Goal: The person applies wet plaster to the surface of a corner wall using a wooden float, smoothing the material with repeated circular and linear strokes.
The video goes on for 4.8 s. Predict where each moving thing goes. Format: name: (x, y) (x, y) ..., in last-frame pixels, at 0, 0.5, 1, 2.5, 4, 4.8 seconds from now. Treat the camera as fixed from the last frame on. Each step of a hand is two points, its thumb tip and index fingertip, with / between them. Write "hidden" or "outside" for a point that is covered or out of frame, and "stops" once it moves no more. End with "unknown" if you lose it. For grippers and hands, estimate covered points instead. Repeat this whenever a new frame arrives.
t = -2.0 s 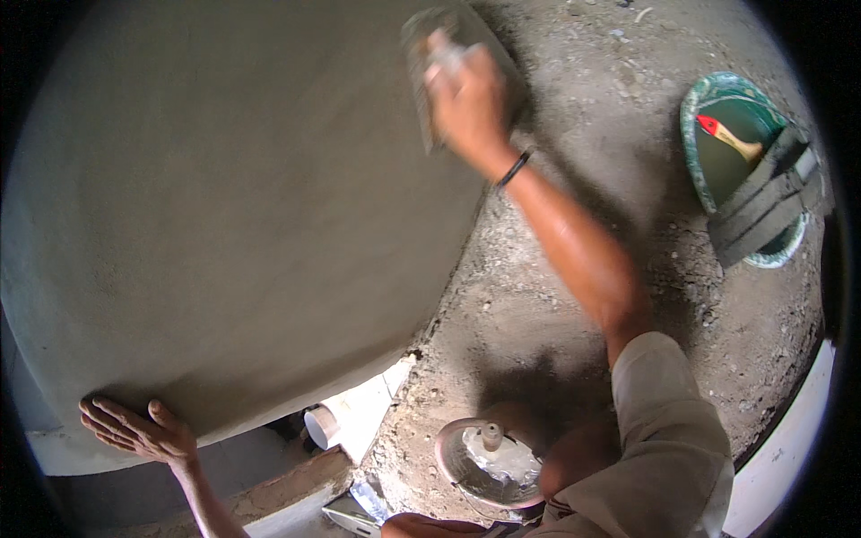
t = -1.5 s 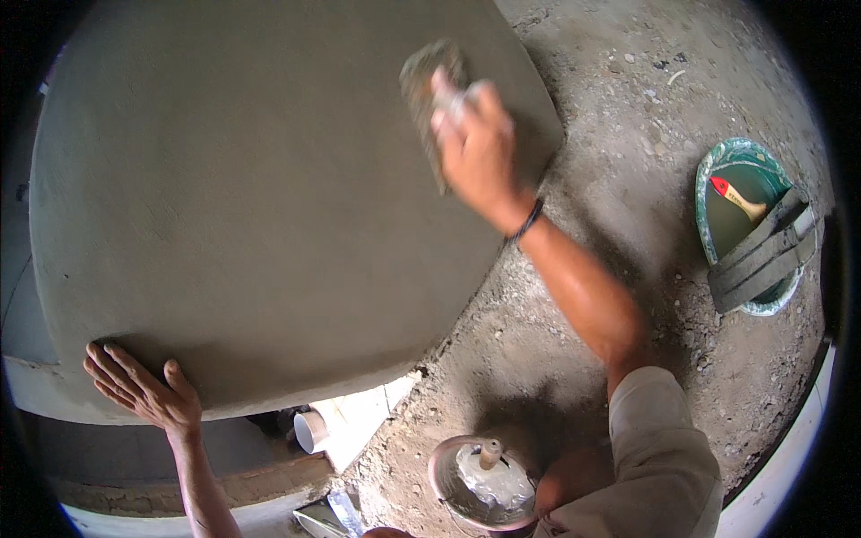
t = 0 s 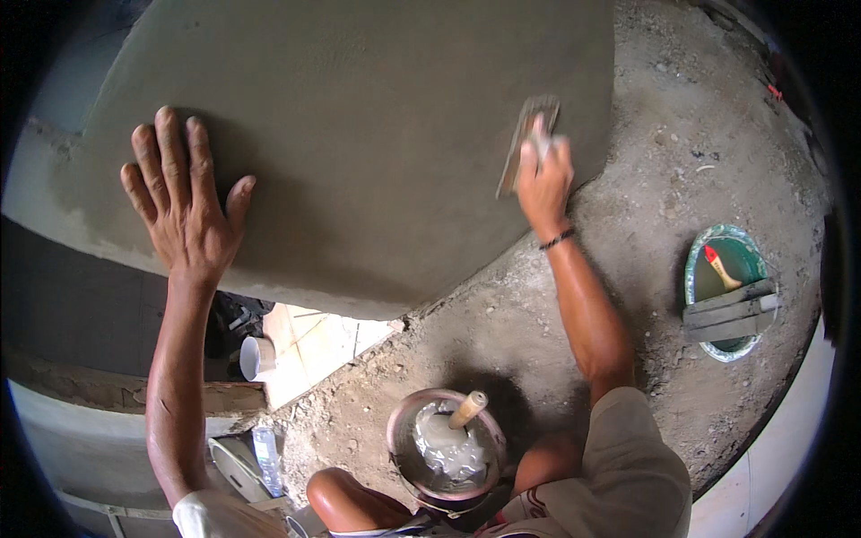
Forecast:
rectangular wooden plastering float: (530, 144) (526, 173) (519, 178) (450, 145) (478, 262) (544, 194)
right hand: (529, 145)/(539, 117) (525, 167)/(535, 139) (518, 177)/(526, 148) (451, 165)/(448, 131) (487, 254)/(504, 245) (550, 188)/(564, 180)

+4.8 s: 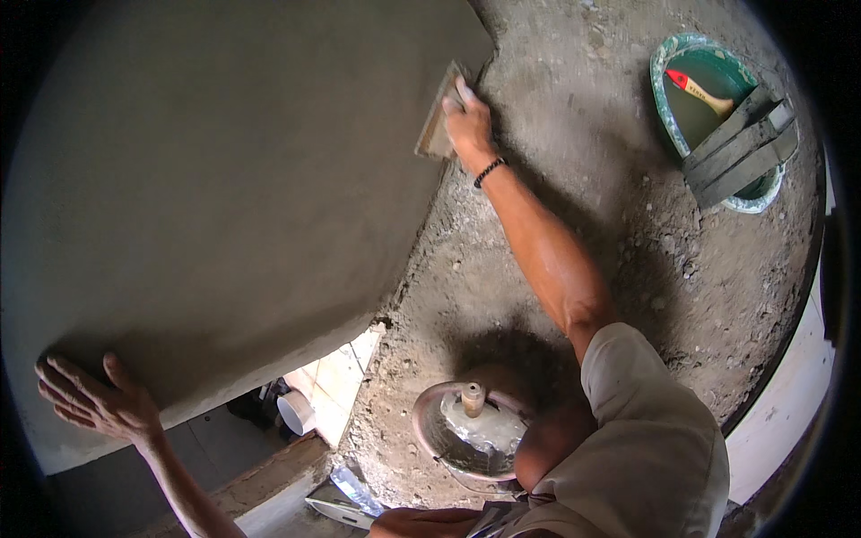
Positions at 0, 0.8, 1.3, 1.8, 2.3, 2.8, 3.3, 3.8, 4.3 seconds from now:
rectangular wooden plastering float: (443, 110) (432, 70) (452, 106) (471, 97) outside hidden (61, 119) (114, 378) (97, 362)
left hand: (109, 355)/(49, 353) (108, 364)/(52, 361) (108, 356)/(51, 351) (109, 354)/(51, 349) (117, 355)/(57, 351) (142, 326)/(71, 323) (124, 326)/(55, 330) (208, 443)/(165, 459) (138, 457)/(95, 477)
right hand: (445, 100)/(458, 81) (430, 69)/(445, 48) (453, 89)/(466, 70) (475, 76)/(487, 64) outside unknown

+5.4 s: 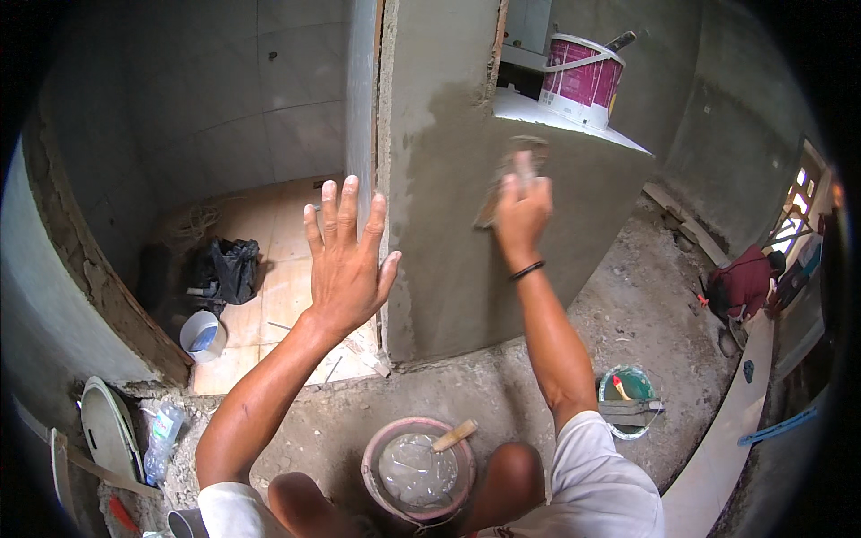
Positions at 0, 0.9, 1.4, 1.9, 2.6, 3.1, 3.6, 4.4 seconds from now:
rectangular wooden plastering float: (511, 182) (548, 210) (614, 216) (623, 201) (607, 220) (613, 211) (636, 187) (539, 189)
left hand: (393, 255)/(385, 196) (487, 190)/(494, 124) (482, 187)/(502, 143) (465, 189)/(485, 143) (463, 187)/(477, 140) (455, 188)/(471, 141) (463, 186)/(475, 140) (468, 186)/(491, 139)
right hand: (510, 178)/(520, 150) (548, 206)/(560, 190) (605, 204)/(618, 192) (627, 193)/(636, 186) (613, 215)/(623, 207) (619, 206)/(625, 196) (640, 180)/(648, 172) (542, 208)/(551, 187)

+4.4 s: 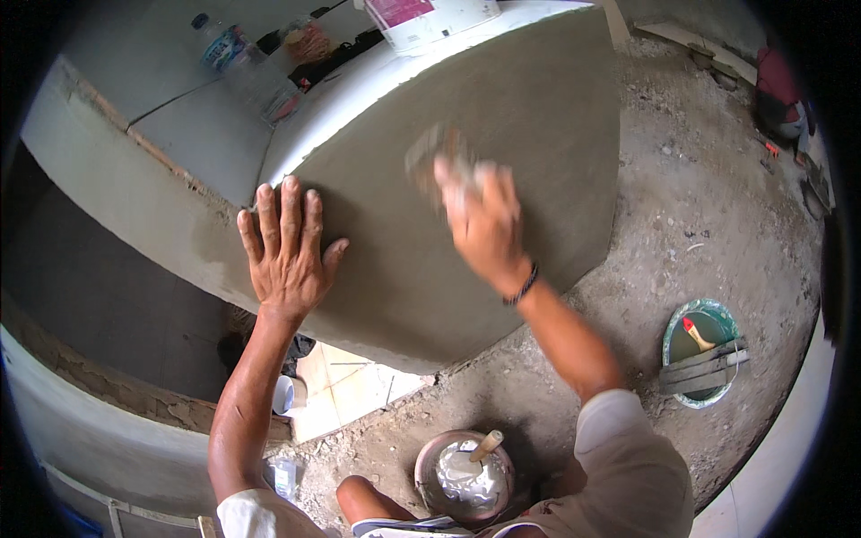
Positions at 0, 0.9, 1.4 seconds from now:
rectangular wooden plastering float: (441, 171) (467, 238) (522, 262)
left hand: (340, 242)/(311, 190) (358, 261)/(336, 210) (341, 264)/(314, 218)
right hand: (464, 189)/(455, 160) (470, 252)/(481, 239) (529, 258)/(542, 242)

